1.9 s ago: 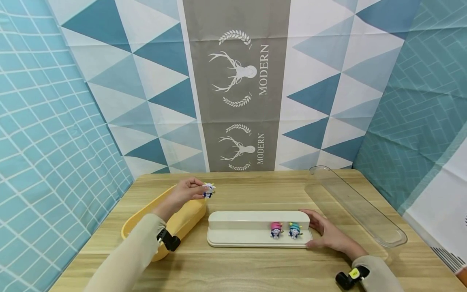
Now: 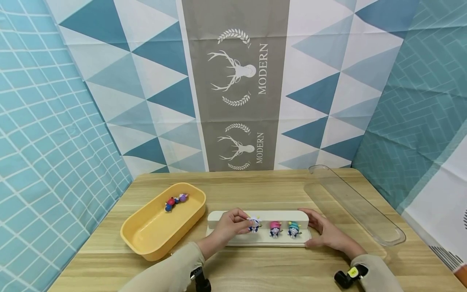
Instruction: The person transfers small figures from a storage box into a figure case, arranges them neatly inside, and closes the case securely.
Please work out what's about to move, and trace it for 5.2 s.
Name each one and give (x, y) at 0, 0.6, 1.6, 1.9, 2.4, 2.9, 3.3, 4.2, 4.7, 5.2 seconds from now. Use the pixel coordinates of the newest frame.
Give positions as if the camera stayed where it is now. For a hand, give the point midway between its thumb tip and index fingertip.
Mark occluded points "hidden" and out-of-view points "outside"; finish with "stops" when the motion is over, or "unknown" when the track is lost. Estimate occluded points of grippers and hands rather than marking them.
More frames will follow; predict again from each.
left hand: (248, 224) (253, 233) (252, 234) (250, 234) (239, 228) (224, 218) (213, 204) (185, 189) (180, 191) (180, 197)

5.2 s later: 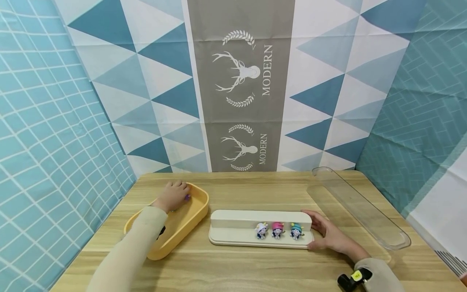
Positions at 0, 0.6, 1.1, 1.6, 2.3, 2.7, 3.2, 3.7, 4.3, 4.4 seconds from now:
purple-hatted small figure: (187, 197) hidden hidden (188, 193) (188, 189) (189, 186) (188, 184) (191, 181) (205, 188) (207, 189)
left hand: (184, 197) (181, 198) (182, 198) (183, 195) (183, 191) (184, 187) (183, 182) (192, 180) (203, 187) (204, 188)

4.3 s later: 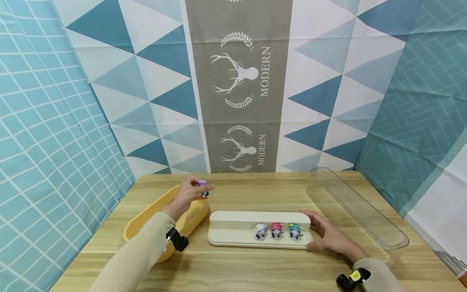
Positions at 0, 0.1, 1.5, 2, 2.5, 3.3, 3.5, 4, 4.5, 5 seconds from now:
purple-hatted small figure: (204, 189) (205, 190) (232, 213) (240, 223) (243, 229) stops
left hand: (201, 188) (203, 189) (231, 214) (239, 226) (244, 235) (246, 238) (244, 237) (243, 233) (240, 232) (229, 225)

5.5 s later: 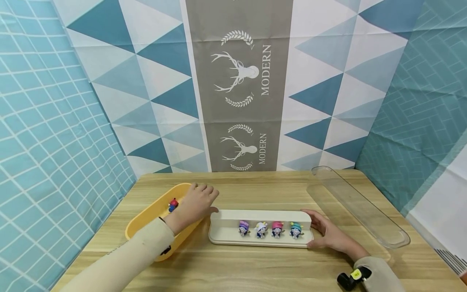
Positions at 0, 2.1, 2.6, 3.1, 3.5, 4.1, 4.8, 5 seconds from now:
red-and-black-hatted small figure: (173, 205) hidden (178, 193) (183, 174) (191, 172) (210, 185) (219, 202) (220, 206)

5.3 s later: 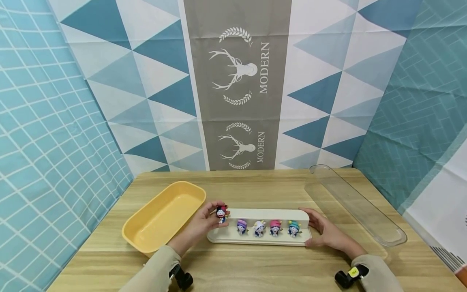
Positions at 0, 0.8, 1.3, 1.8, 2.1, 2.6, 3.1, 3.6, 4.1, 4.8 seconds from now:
red-and-black-hatted small figure: (221, 214) (225, 229) stops
left hand: (218, 214) (222, 233) (219, 236) (217, 232) (219, 232) (219, 222) (210, 220) (206, 228) stops
right hand: (300, 227) (299, 227) (300, 227) (299, 227) (299, 227) (299, 227) (300, 227) (299, 227) (299, 226) (306, 216)

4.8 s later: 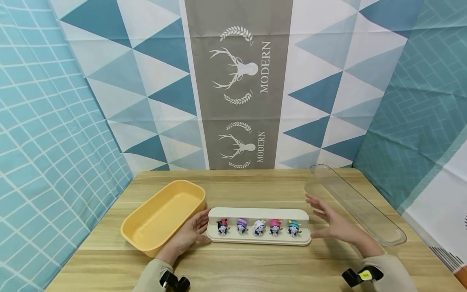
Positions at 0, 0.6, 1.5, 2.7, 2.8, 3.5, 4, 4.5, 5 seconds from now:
clear plastic case cover: (353, 208) (353, 208) (353, 209) (306, 180) (296, 180) (267, 191) (262, 197) (258, 200) (255, 209)
right hand: (306, 216) (345, 202) (346, 205) (316, 189) (310, 190) (285, 194) (279, 196) (273, 198) (265, 206)

